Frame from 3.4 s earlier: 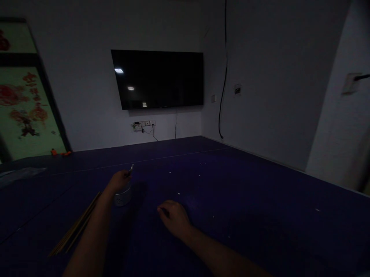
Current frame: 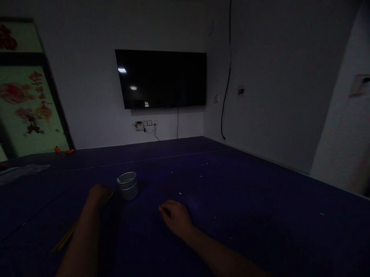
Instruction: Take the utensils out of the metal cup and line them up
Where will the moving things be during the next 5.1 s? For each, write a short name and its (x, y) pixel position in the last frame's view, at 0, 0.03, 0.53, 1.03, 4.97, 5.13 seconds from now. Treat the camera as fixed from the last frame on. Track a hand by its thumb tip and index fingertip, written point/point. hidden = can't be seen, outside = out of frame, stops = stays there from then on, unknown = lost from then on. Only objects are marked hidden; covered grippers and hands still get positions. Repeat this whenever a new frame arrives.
pair of metal spoons: (109, 196) (82, 229) stops
left hand: (110, 190)/(109, 193) (110, 187)/(109, 191) (122, 179)/(117, 184) (120, 179)/(121, 183) (132, 178)/(129, 180) (130, 183)/(128, 184)

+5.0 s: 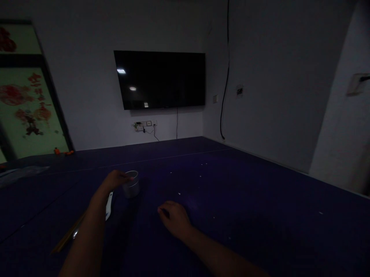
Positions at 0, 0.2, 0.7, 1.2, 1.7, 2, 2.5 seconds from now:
metal cup: (131, 185) (131, 185) (124, 185) stops
bundle of wooden chopsticks: (72, 231) (72, 231) (72, 231) (72, 231) (72, 231) (72, 231) (81, 222)
left hand: (131, 178)/(128, 180) (129, 184)/(127, 185) (121, 183)/(120, 186) (115, 164)/(112, 168) (169, 220)/(162, 229) (161, 216)/(154, 224) (106, 209)/(103, 209)
right hand: (160, 210)/(156, 212) (159, 211)/(156, 213) (159, 211)/(156, 213) (163, 202)/(160, 206) (180, 200)/(186, 210) (178, 207)/(186, 215) (174, 217)/(184, 225)

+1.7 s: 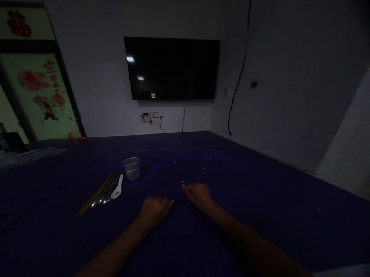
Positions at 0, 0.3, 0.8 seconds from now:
left hand: (172, 202)/(165, 209) (165, 198)/(158, 205) (117, 187)/(115, 188)
right hand: (183, 186)/(188, 196) (181, 192)/(187, 200) (177, 200)/(185, 208)

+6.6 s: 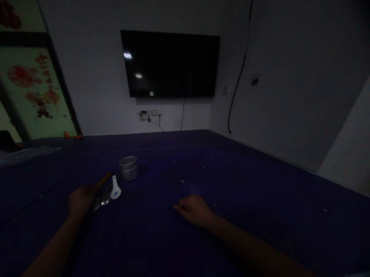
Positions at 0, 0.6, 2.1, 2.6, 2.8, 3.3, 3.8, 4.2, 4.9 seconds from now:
bundle of wooden chopsticks: (95, 189) (95, 189) hidden (87, 195) (93, 186) (111, 161) (167, 197) stops
right hand: (175, 207)/(182, 213) (175, 208)/(182, 214) (175, 208)/(181, 214) (174, 207)/(181, 214) (174, 208)/(181, 213) (175, 202)/(172, 197) (179, 211)/(167, 193) stops

